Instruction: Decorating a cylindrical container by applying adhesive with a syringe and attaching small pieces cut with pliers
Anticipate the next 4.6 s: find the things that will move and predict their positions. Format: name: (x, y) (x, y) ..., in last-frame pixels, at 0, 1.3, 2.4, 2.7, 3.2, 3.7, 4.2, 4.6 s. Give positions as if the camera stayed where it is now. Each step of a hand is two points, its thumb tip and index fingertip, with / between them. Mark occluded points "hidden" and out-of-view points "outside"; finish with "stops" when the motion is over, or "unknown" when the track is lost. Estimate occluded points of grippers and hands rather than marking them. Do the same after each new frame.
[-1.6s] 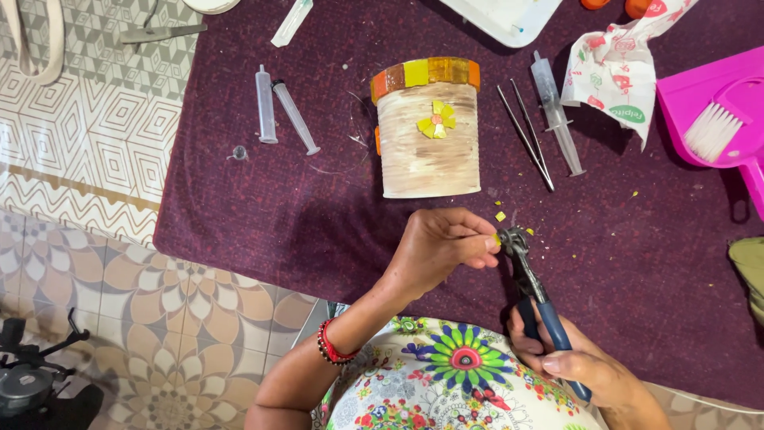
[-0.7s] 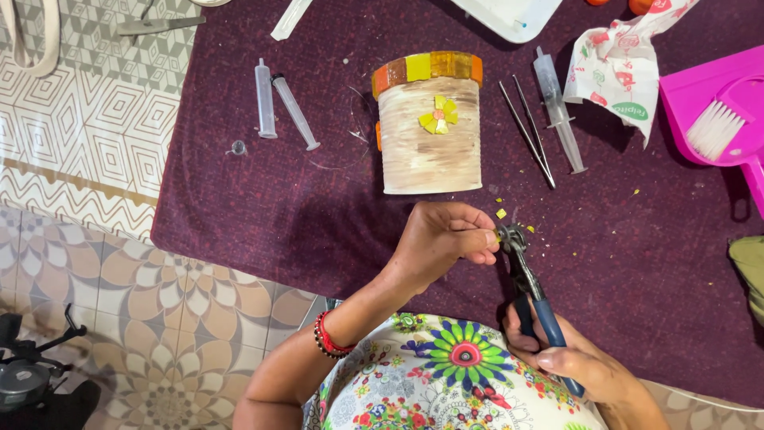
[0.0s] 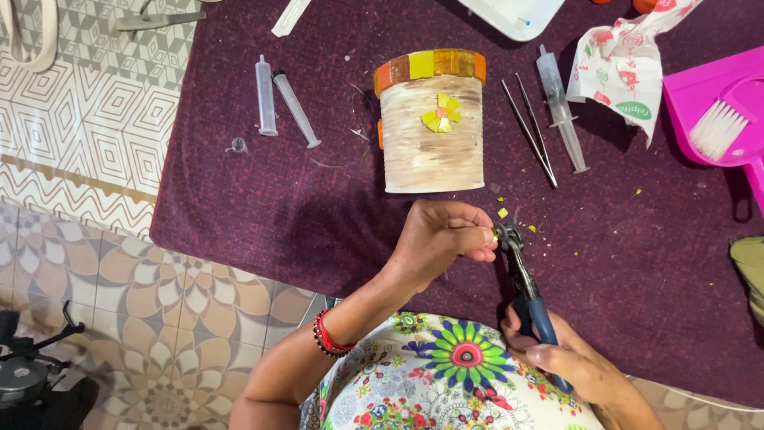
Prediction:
right hand: (529, 357)/(512, 334) (525, 351)/(510, 331) (539, 357)/(508, 325) (537, 359)/(506, 331) (534, 355)/(506, 329) (538, 358)/(505, 332) (533, 355)/(507, 329) (546, 352)/(513, 333)

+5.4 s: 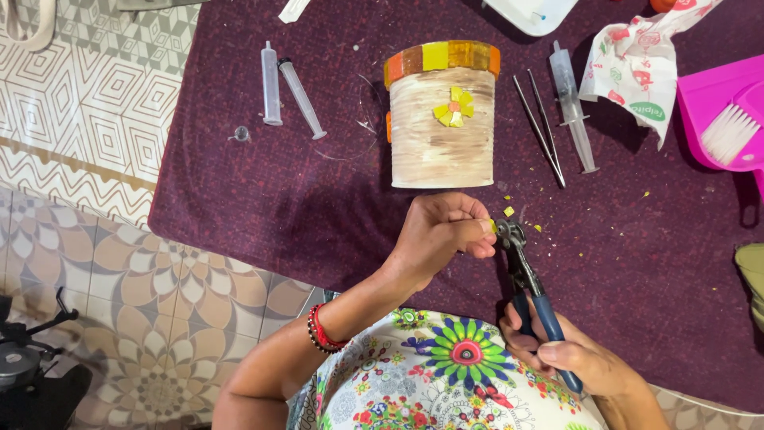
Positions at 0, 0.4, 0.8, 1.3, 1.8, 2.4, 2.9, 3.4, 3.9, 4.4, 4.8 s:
blue-handled tile nippers: (529, 284) (532, 282) (547, 275) (547, 280) (583, 276) (567, 276) (546, 290) (539, 287) stops
small yellow tile piece: (492, 225) (495, 228) (493, 222) (493, 238) (496, 237) (520, 238) (506, 234) (504, 232) (500, 233) stops
left hand: (490, 228)/(488, 229) (493, 227)/(494, 218) (477, 229)/(499, 214) (480, 225)/(488, 221) (505, 244)/(491, 230) (512, 251)/(518, 249) (502, 234)/(495, 236) stops
right hand: (540, 356)/(510, 328) (537, 343)/(519, 329) (569, 341)/(528, 321) (569, 351)/(529, 321) (591, 356)/(551, 317) (582, 355)/(539, 317) (579, 360)/(531, 334) (565, 356)/(528, 305) (552, 354)/(527, 335) (575, 355)/(528, 337) (571, 353)/(531, 337)

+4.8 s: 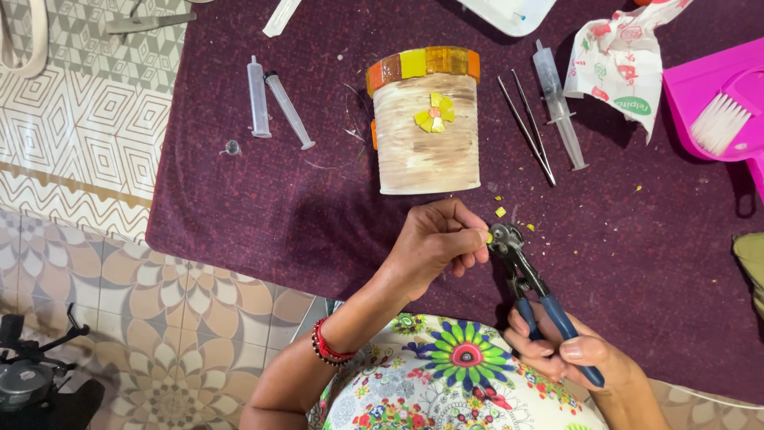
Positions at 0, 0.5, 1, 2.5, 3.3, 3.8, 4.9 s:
right hand: (564, 352)/(525, 336) (571, 354)/(523, 334) (563, 360)/(520, 333) (550, 352)/(517, 331) (541, 349)/(524, 333) (550, 349)/(518, 324) (529, 339)/(515, 330)

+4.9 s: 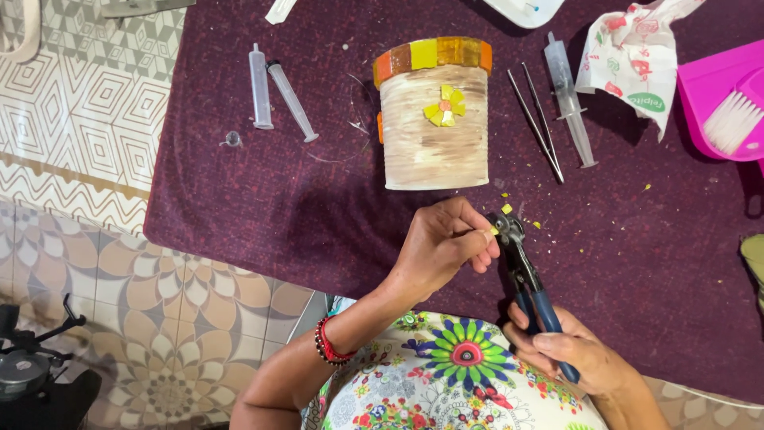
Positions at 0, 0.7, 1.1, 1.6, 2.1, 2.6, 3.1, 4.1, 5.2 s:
blue-handled tile nippers: (529, 282) (532, 283) (530, 284) (556, 282) (554, 281) (542, 288) (539, 287) (537, 281) (533, 285)
right hand: (536, 340)/(521, 330) (557, 350)/(518, 330) (544, 346)/(525, 332) (534, 347)/(524, 321) (559, 350)/(529, 324) (560, 353)/(520, 331) (558, 353)/(516, 327) (559, 341)/(509, 318) (556, 347)/(503, 325)

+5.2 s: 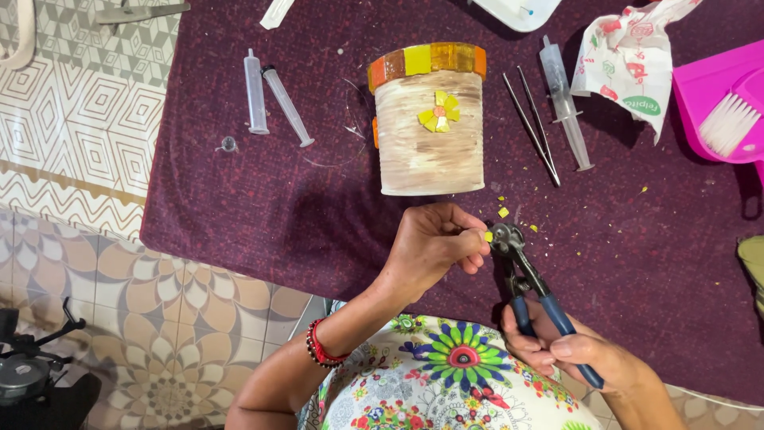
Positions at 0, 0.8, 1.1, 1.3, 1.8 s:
blue-handled tile nippers: (530, 288) (529, 286) (547, 277) (546, 277) (530, 287)
right hand: (553, 350)/(501, 328) (539, 343)/(514, 335) (570, 340)/(520, 316) (568, 342)/(519, 319) (548, 354)/(505, 318)

